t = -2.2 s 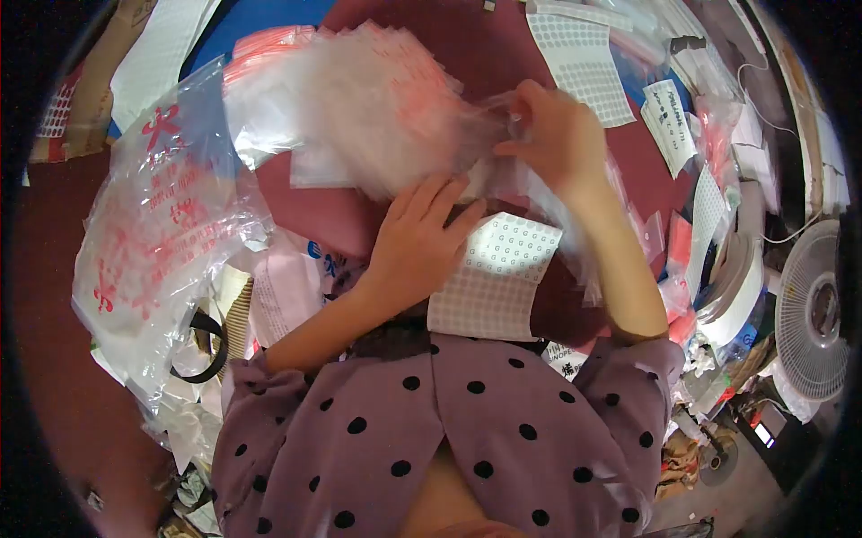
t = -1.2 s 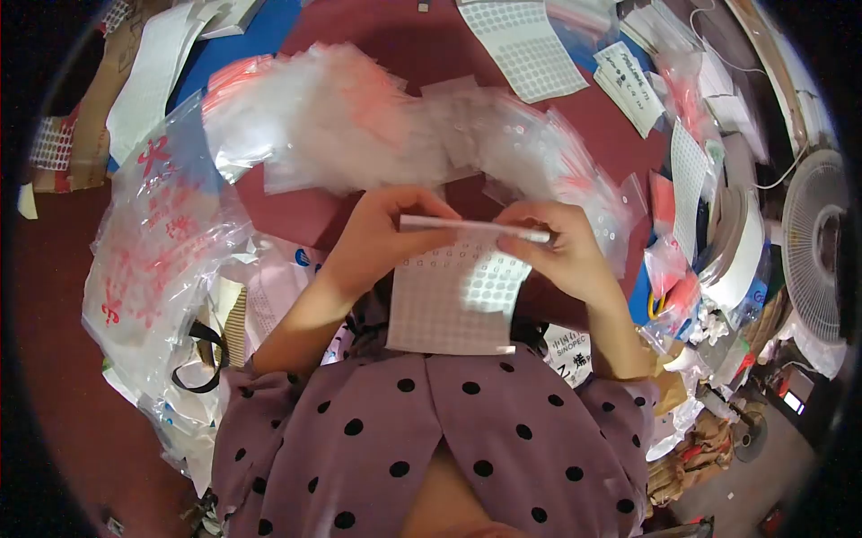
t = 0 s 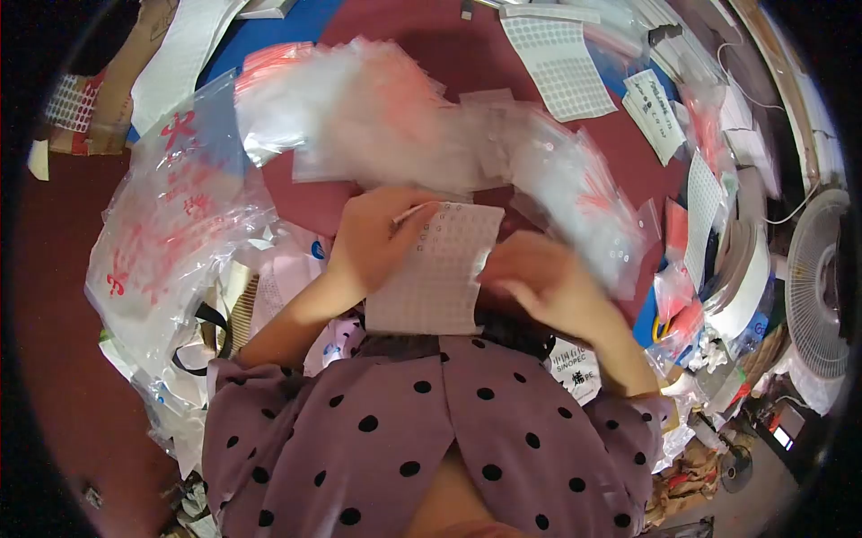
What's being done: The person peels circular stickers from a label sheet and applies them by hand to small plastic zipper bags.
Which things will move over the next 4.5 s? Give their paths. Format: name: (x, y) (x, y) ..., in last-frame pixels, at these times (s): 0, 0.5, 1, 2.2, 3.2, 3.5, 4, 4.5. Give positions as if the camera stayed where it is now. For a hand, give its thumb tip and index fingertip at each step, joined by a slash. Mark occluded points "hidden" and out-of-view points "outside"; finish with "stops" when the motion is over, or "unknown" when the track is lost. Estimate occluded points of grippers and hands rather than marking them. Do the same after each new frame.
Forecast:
white sheet of round G stickers: (434, 269) (444, 269) (441, 268) (440, 273) (435, 272) (427, 270) (396, 248) (422, 270)
left hand: (429, 216)/(431, 203) (429, 221)/(442, 188) (430, 220)/(440, 191) (433, 225)/(446, 199) (419, 218)/(412, 211) (409, 220)/(403, 209) (375, 196)/(376, 178) (416, 225)/(430, 204)
right hand: (503, 291)/(493, 274) (446, 147)/(437, 117) (458, 143)/(463, 119) (466, 168)/(460, 145) (455, 161)/(458, 136) (458, 145)/(455, 120) (457, 157)/(464, 122) (465, 154)/(470, 115)

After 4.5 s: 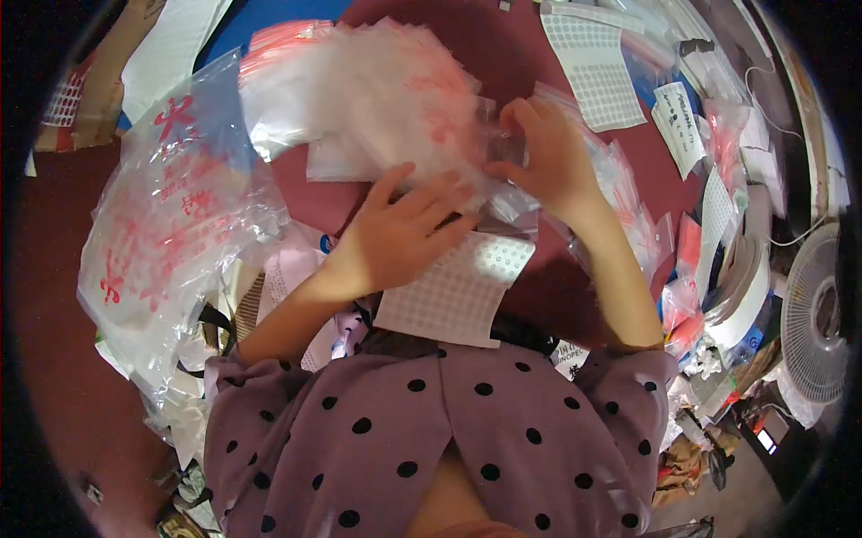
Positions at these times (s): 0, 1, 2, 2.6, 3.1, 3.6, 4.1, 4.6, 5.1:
white sheet of round G stickers: (453, 285) (487, 305) (491, 309) (493, 313) (513, 321) (545, 315) (530, 324) (483, 315) (473, 293)
pile of zipper bags with round stickers: (612, 186) (612, 186) (612, 186) (612, 186) (612, 186) (601, 209) (608, 205) stops
small clear zipper bag: hidden (512, 221) (505, 229) (505, 237) (542, 225) hidden hidden hidden hidden
left hand: (447, 237)/(464, 216) (470, 260)/(489, 238) (482, 286)/(500, 264) (488, 283)/(504, 263) (477, 305)/(497, 284) (541, 258)/(546, 258) (545, 263)/(547, 258) (485, 238)/(477, 252) (451, 232)/(471, 209)
right hand: (500, 161)/(511, 121) (520, 181)/(539, 153) (516, 225)/(526, 187) (514, 223)/(521, 213) (569, 227)/(574, 219) (654, 263)/(675, 253) (566, 275)/(568, 258) (521, 281)/(519, 244) (524, 140)/(536, 117)

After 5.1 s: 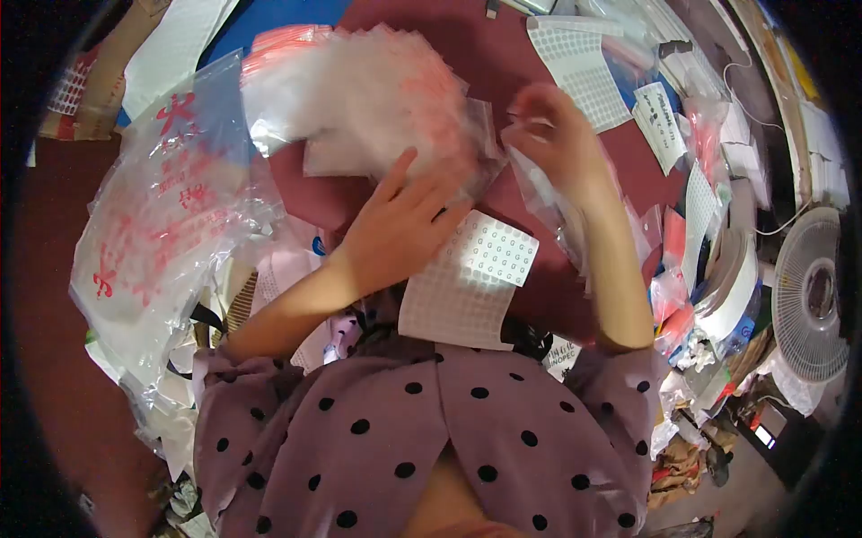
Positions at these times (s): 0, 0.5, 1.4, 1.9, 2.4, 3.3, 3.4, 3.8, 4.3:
white sheet of round G stickers: (465, 280) (469, 280) (476, 287) (475, 289) (459, 297) (440, 304) (443, 307) (482, 300) (485, 295)
left hand: (443, 221)/(462, 199) (435, 235)/(453, 207) (441, 238)/(458, 212) (445, 236)/(456, 210) (413, 266)/(436, 237) (399, 263)/(422, 240) (416, 261)/(439, 238) (460, 253)/(486, 225) (462, 253)/(488, 223)
right hand: (510, 134)/(521, 112) (468, 145)/(496, 102) (502, 201)/(516, 151) (479, 176)/(490, 152) (473, 180)/(498, 138) (473, 167)/(488, 138) (479, 154)/(490, 126) (515, 179)/(515, 149) (547, 171)/(552, 132)

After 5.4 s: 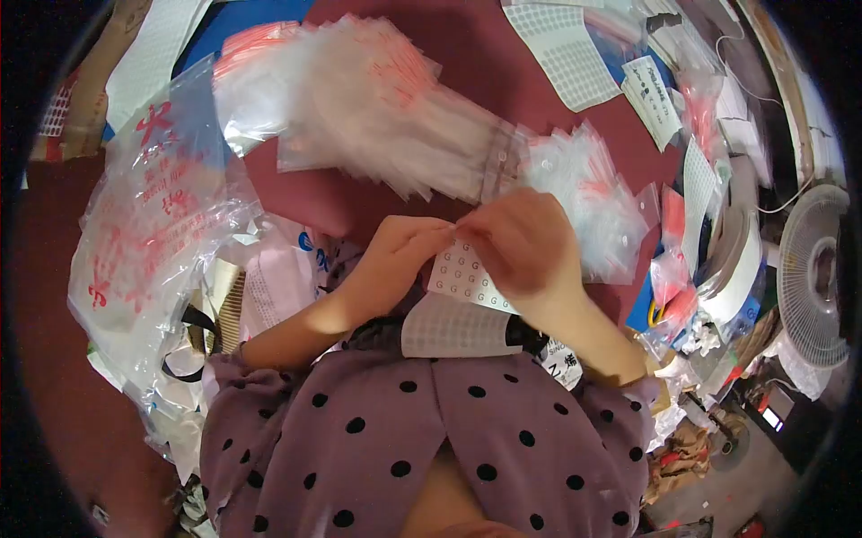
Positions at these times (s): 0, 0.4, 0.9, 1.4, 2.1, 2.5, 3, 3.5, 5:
white sheet of round G stickers: (461, 296) (464, 274) (463, 277) (482, 289) (510, 303) (500, 304) (486, 301) (474, 300) (440, 271)
left hand: (445, 233)/(454, 240) (446, 220)/(459, 193) (441, 233)/(466, 202) (435, 203)/(432, 204) (524, 252)/(527, 240) (514, 244)/(516, 233) (502, 239)/(504, 230) unknown
right hand: (475, 246)/(469, 229) (469, 146)/(473, 126) (494, 144)/(504, 131) (538, 249)/(543, 243) (577, 258)/(577, 244) (571, 256)/(568, 240) (562, 253)/(555, 236) (549, 261)/(543, 237) (483, 134)/(495, 96)

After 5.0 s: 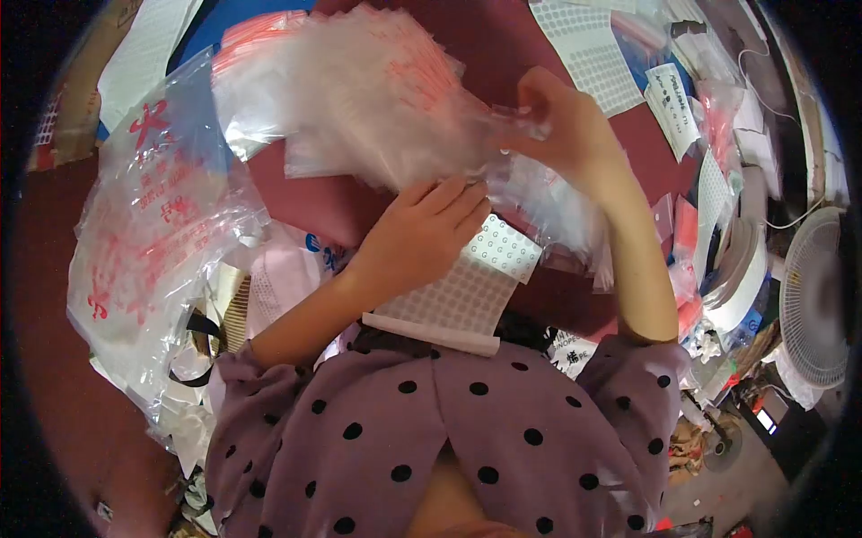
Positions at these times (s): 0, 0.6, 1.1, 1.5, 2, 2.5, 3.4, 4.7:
white sheet of round G stickers: (458, 285) (456, 287) (458, 291) (485, 314) (465, 317) (469, 280) (471, 292) (456, 298)
large pile of clear zipper bags: (377, 97) (374, 96) (377, 102) (377, 102) (377, 102) (375, 99) (365, 97) (358, 90)
left hand: (454, 234)/(481, 205) (459, 233)/(472, 199) (467, 243)/(473, 222) (468, 262)/(484, 247) (455, 254)/(480, 248) (427, 236)/(452, 209) (424, 267)/(445, 236) (449, 240)/(464, 220)
right hand: (509, 145)/(523, 104) (493, 149)/(504, 123) (506, 238)/(492, 215) (524, 259)/(504, 239) (515, 298)/(496, 277) (496, 141)/(486, 109) (470, 166)/(484, 139) (500, 154)/(510, 133)

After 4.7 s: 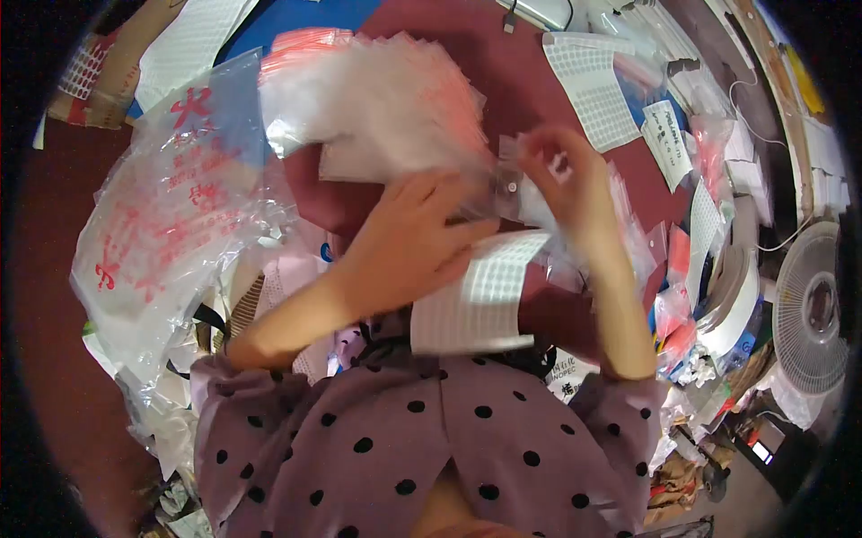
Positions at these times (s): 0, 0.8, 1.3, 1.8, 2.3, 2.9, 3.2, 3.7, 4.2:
white sheet of round G stickers: (474, 295) (481, 294) (472, 291) (508, 321) (533, 328) (502, 331) (469, 326) (436, 284) (436, 281)
left hand: (470, 242)/(484, 226) (437, 262)/(473, 238) (439, 231)/(445, 229) (516, 267)/(513, 255) (548, 273)/(551, 261) (503, 255)/(512, 258) (469, 249)/(485, 243) (418, 248)/(450, 229) (423, 252)/(451, 233)
right hand: (516, 173)/(525, 155) (465, 182)/(474, 161) (516, 268)/(531, 238) (560, 277)/(561, 273) (593, 292)/(599, 275) (562, 309)/(560, 281) (535, 320)/(523, 306) (487, 167)/(509, 133) (478, 158)/(474, 128)

